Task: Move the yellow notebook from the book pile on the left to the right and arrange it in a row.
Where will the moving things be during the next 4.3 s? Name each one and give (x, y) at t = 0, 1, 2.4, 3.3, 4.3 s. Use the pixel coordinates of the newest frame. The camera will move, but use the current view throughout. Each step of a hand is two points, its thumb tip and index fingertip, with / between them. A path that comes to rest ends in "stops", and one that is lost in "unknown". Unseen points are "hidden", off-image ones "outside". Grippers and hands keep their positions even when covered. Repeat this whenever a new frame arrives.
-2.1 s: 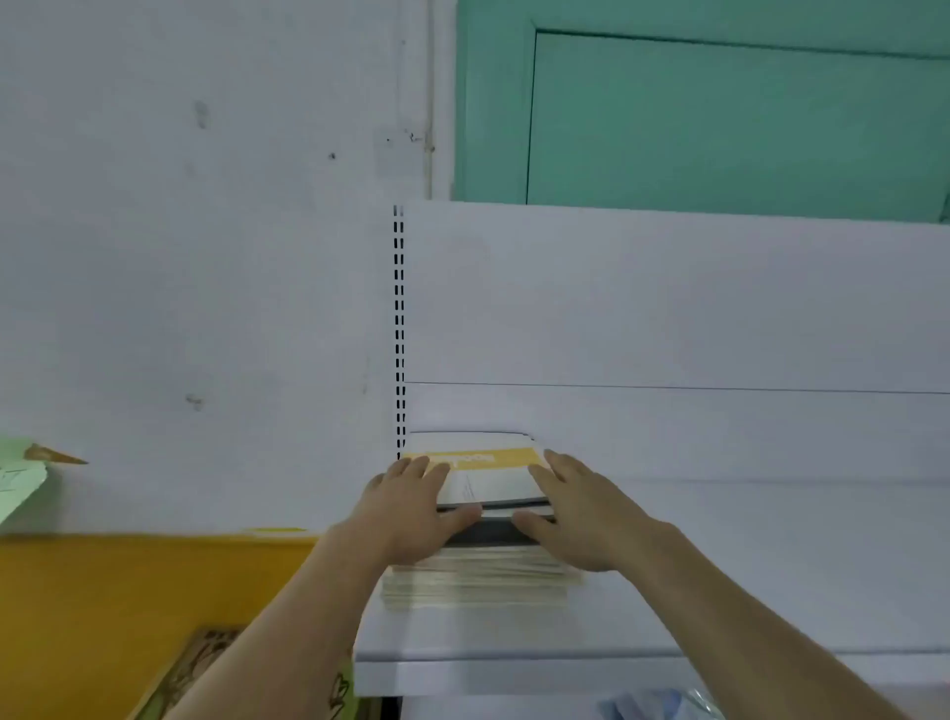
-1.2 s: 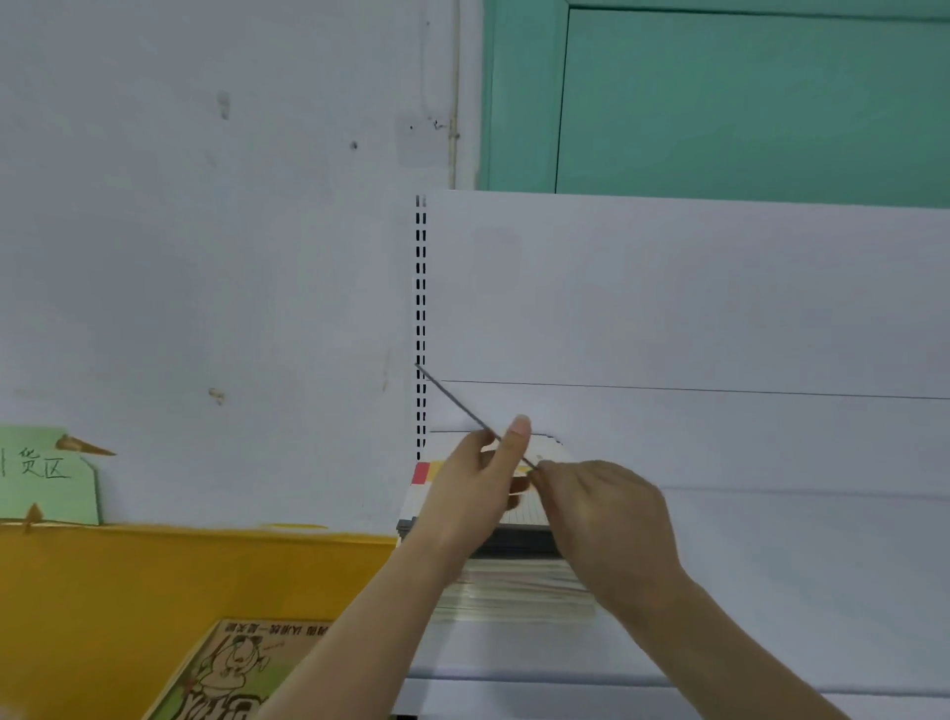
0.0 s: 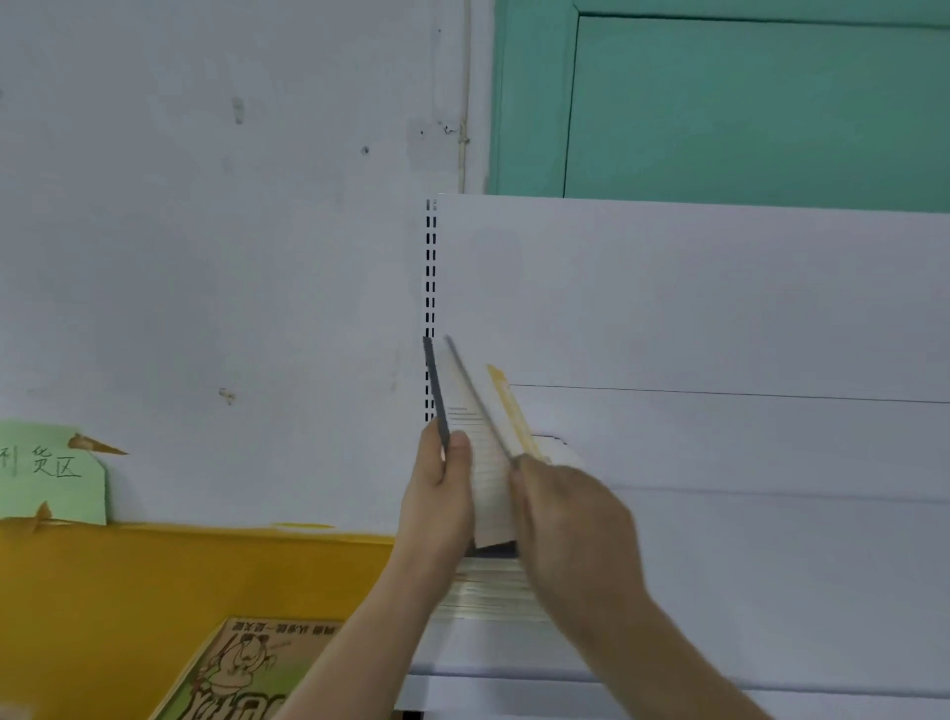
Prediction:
yellow notebook: (500, 426) outside outside outside outside
left hand: (454, 426)/(470, 413) outside outside outside outside
right hand: (526, 484)/(527, 490) outside outside outside outside

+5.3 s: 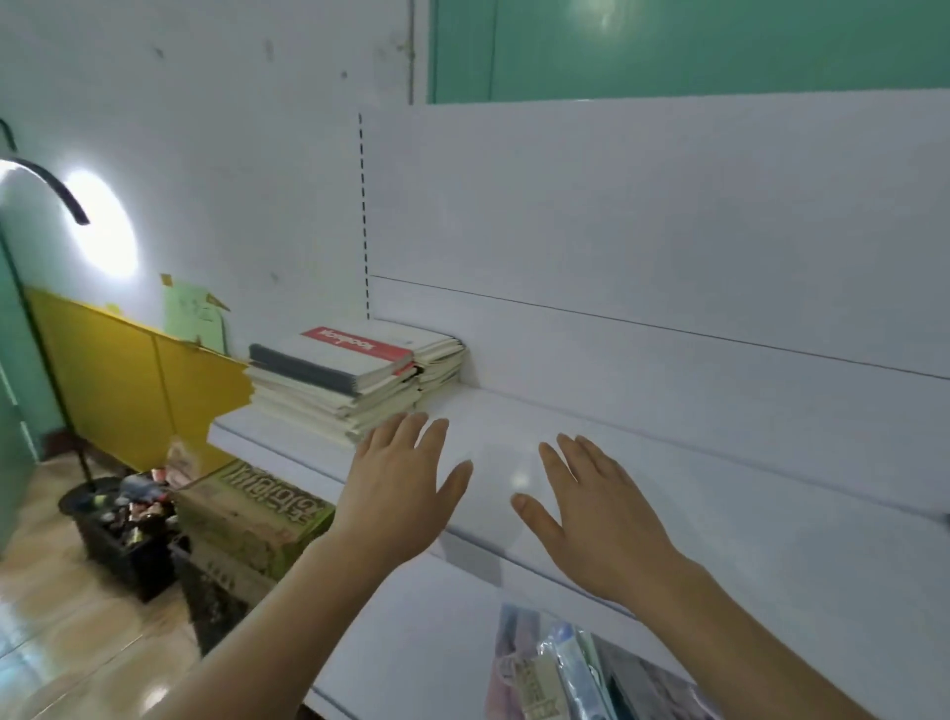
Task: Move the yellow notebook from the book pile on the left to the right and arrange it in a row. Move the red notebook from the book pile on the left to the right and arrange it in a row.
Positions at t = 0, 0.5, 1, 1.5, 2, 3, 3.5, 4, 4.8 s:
red notebook: (332, 358) (332, 358) (336, 350) (300, 299) (284, 324) hidden hidden hidden hidden
red notebook: hidden hidden hidden (245, 323) (328, 352) (324, 327) (586, 416) (880, 510) (948, 545)
left hand: (469, 455)/(444, 412) (308, 366)/(297, 338) (291, 346)/(312, 335) (274, 313)/(287, 312) (222, 300)/(240, 292) (317, 334)/(331, 321) (555, 404)/(574, 381) (836, 503)/(825, 459) (899, 594)/(847, 550)
right hand: (522, 491)/(545, 432) (340, 376)/(370, 340) (329, 349)/(347, 372) (254, 355)/(292, 346) (321, 355)/(342, 372) (327, 380)/(371, 346) (581, 532)/(671, 457) (890, 607)/outside outside

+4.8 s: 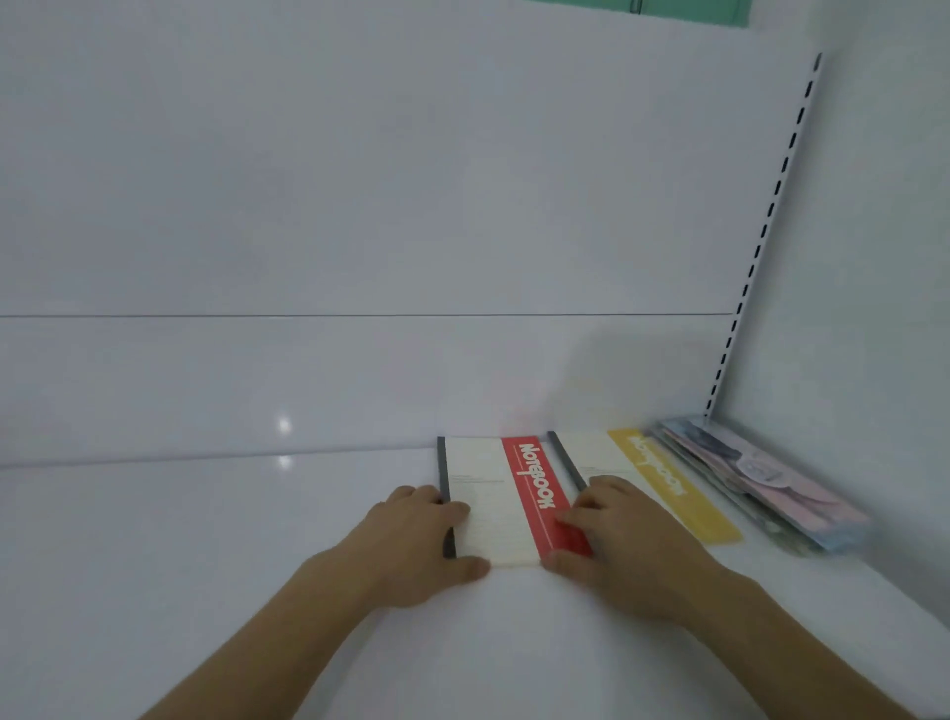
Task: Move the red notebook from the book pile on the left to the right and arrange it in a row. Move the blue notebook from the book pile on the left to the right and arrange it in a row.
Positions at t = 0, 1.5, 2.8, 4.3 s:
left hand: (488, 559)/(460, 518) outside outside unknown
right hand: (540, 552)/(549, 510) (79, 679)/(162, 523) outside unknown

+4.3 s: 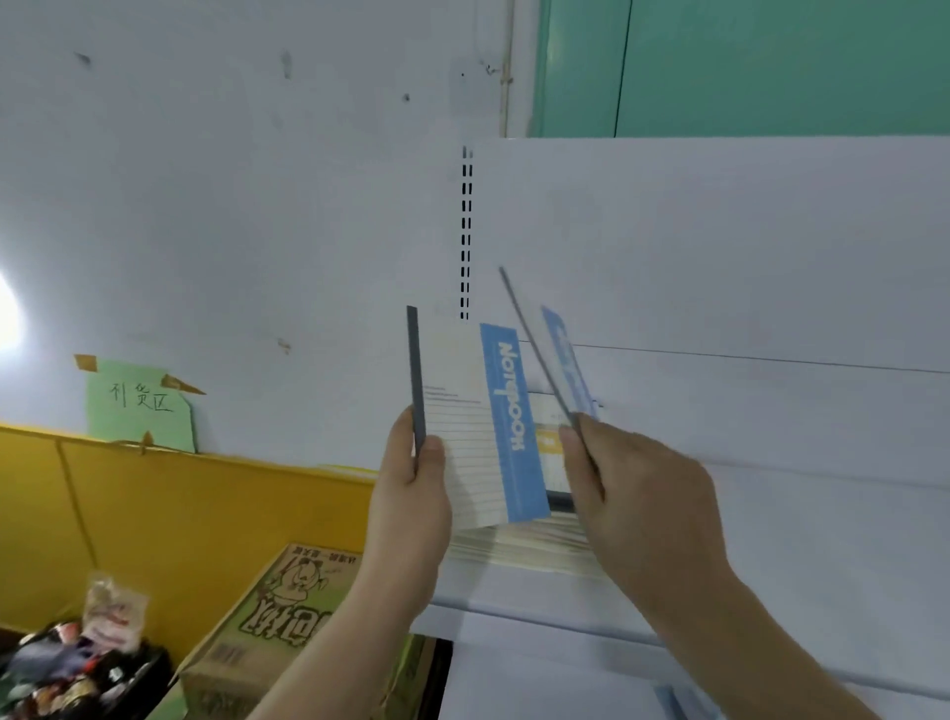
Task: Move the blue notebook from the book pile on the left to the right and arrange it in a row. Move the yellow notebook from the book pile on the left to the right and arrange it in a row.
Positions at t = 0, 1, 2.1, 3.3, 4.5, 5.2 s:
blue notebook: (552, 368) outside outside outside outside outside
left hand: (431, 429)/(440, 396) (945, 504)/(900, 445) outside/(947, 553) outside (727, 559)/(667, 515) (536, 477)/(498, 453)
right hand: (583, 431)/(585, 455) outside outside outside (839, 615)/(753, 532) (571, 491)/(596, 508)

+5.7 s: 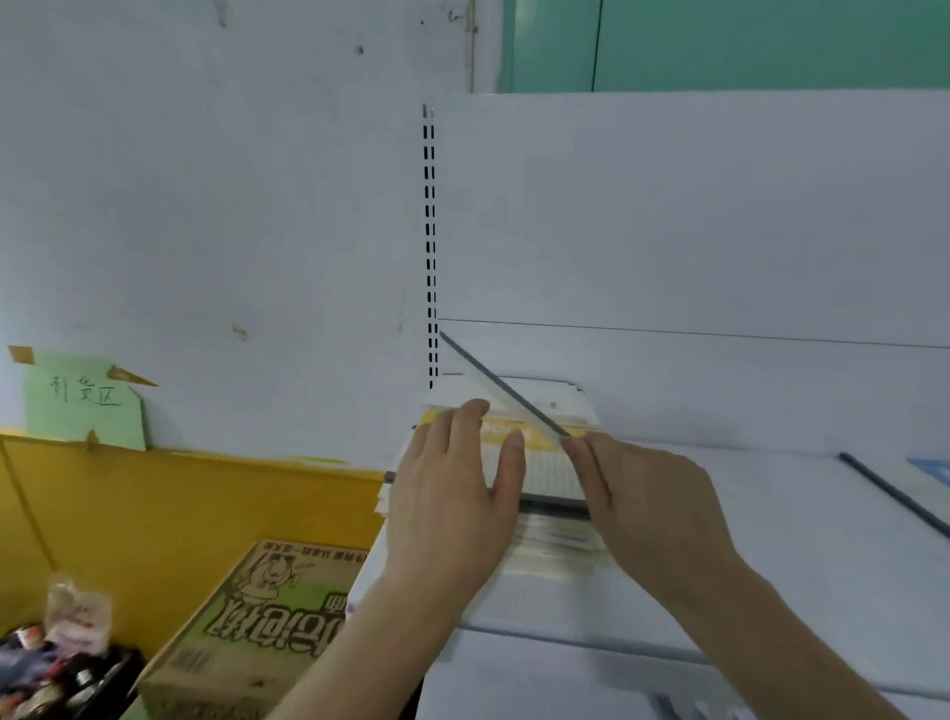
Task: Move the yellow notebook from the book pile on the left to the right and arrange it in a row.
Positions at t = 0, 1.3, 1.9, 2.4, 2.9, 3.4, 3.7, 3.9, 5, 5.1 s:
yellow notebook: (505, 393) (436, 441) (526, 411) hidden hidden hidden hidden hidden hidden hidden
yellow notebook: (534, 468) (511, 369) (630, 470) outside outside outside outside outside outside outside
left hand: (513, 428)/(489, 404) (393, 444)/(390, 400) (551, 476)/(561, 440) outside outside outside outside outside outside outside
right hand: (580, 442)/(588, 477) (563, 450)/(562, 470) (688, 549)/(736, 478) outside outside outside outside outside outside outside

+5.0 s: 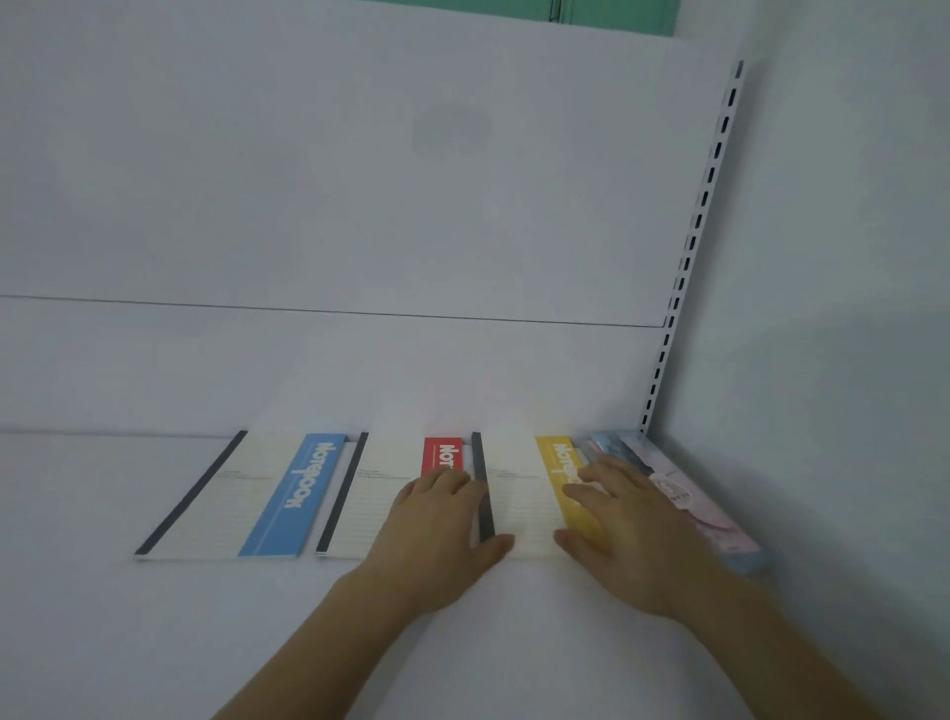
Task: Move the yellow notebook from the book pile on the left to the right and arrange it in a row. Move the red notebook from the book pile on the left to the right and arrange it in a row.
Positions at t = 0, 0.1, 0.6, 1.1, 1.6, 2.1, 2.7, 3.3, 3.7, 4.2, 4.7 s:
left hand: (513, 524)/(491, 471) (481, 503)/(463, 459) outside/(14, 512) outside outside outside outside outside outside outside outside
right hand: (557, 531)/(563, 495) (522, 523)/(528, 486) (65, 607)/(158, 482) outside outside outside outside outside outside outside outside

